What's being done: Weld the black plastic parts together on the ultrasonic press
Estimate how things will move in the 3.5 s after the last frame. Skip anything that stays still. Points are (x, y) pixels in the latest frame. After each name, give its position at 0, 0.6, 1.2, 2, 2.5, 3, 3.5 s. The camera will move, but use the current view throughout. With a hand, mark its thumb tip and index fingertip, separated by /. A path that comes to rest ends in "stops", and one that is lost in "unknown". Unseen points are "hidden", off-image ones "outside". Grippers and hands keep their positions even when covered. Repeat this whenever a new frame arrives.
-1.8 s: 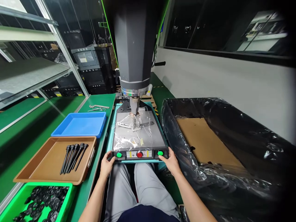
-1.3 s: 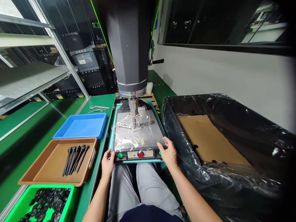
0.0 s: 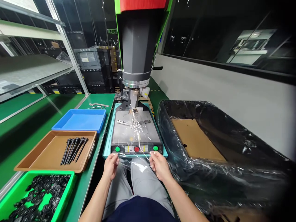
clear plastic film: (135, 142) (137, 168) (134, 166) stops
black plastic rod with cap: (134, 116) (134, 116) (134, 116) (133, 131) (133, 137) (134, 137) (127, 140)
left hand: (118, 154)/(116, 156) (121, 174)/(121, 179) (112, 174)/(109, 171) (128, 143)/(127, 136) (135, 144)/(136, 147) (135, 144)/(137, 146) (127, 144)/(128, 142)
right hand: (150, 152)/(150, 155) (157, 162)/(159, 160) (134, 111)/(134, 111) (132, 134)/(133, 129) (131, 139)/(129, 139) (130, 139)/(131, 140) (123, 139)/(125, 141)

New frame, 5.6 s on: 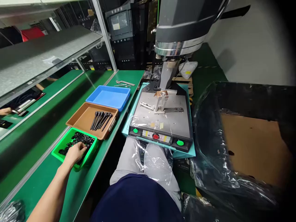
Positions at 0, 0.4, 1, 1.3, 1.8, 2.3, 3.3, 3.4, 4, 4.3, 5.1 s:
clear plastic film: (150, 151) (150, 151) (150, 151) (150, 151) (150, 151) (150, 151) (150, 151) (150, 151) (150, 151) (150, 151) (146, 141)
black plastic rod: hidden hidden hidden (151, 143) (153, 147) (155, 148) (158, 121) (163, 113) (161, 99) stops
black plastic cap: (86, 146) (95, 136) (144, 135) (143, 137) (148, 141) (151, 141) (161, 112) (167, 103) (164, 91) stops
left hand: (87, 147)/(85, 149) (96, 138)/(94, 136) (142, 140)/(143, 133) (143, 143)/(144, 135) (148, 146)/(148, 140) (149, 147)/(149, 142) (160, 119)/(161, 109) (158, 116)/(156, 103) (138, 124)/(138, 121) (135, 124)/(136, 122) (133, 118)/(131, 119)

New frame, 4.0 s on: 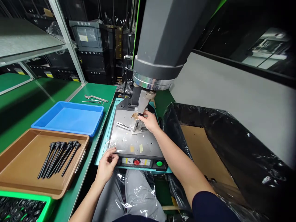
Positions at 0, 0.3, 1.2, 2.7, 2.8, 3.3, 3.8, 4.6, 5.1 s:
clear plastic film: (135, 179) (135, 179) (127, 172) (137, 123) (137, 121) (136, 115) (140, 121) stops
left hand: (118, 156)/(117, 151) (113, 157)/(114, 152) (109, 146)/(106, 146) (116, 107)/(112, 108) (116, 104)/(113, 104) (118, 90)/(119, 93) (118, 104)/(119, 109) (127, 118)/(122, 111) (126, 119)/(121, 111)
right hand: (138, 116)/(138, 113) (139, 116)/(139, 112) (144, 143)/(144, 143) (152, 112)/(155, 115) (151, 108)/(153, 111) (149, 97)/(151, 98) (150, 102)/(152, 103) (150, 106)/(152, 109) (151, 108)/(152, 109)

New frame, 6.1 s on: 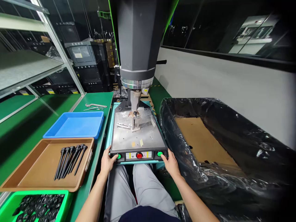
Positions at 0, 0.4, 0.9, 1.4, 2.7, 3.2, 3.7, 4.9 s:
clear plastic film: (138, 120) (138, 120) (138, 120) (138, 124) (141, 175) (140, 175) (140, 169) (140, 169)
black plastic rod: (135, 121) (135, 121) (135, 121) (135, 121) (135, 121) (135, 121) (135, 120) (131, 154)
black plastic cap: (135, 113) (135, 113) (135, 113) (135, 113) (135, 113) (135, 113) (136, 113) (132, 149)
left hand: (117, 154)/(112, 145) (117, 155)/(111, 145) (118, 146)/(113, 139) unknown
right hand: (163, 154)/(165, 148) (163, 154)/(165, 147) (164, 146)/(167, 141) (152, 128)/(154, 126) (163, 181)/(164, 181) (163, 164)/(163, 161) (135, 114)/(134, 113) (128, 158)/(126, 155)

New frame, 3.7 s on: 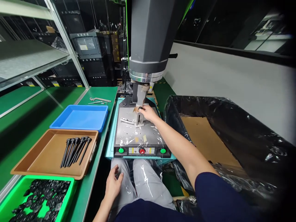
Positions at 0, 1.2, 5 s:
black plastic rod: (139, 115) (135, 149) hidden
black plastic cap: (141, 108) (136, 143) hidden
left hand: (122, 173)/(118, 165) (134, 157)/(136, 154) (129, 162)/(129, 154)
right hand: (140, 110)/(139, 108) (133, 152)/(130, 149) unknown

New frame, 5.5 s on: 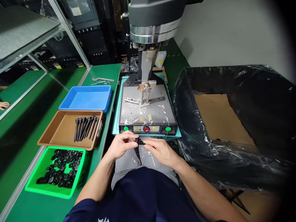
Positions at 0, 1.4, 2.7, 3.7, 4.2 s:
clear plastic film: (147, 141) (147, 141) (147, 141) (144, 115) (143, 90)
black plastic rod: (143, 143) (145, 96) stops
black plastic cap: (137, 141) (143, 87) stops
left hand: (138, 145)/(139, 137) (146, 88)/(143, 86) (144, 84)/(144, 84) (121, 105)/(120, 107) (123, 79)/(117, 77)
right hand: (146, 145)/(145, 150) (156, 101)/(155, 96) (163, 118)/(160, 115) (163, 105)/(166, 104) (163, 75)/(165, 74)

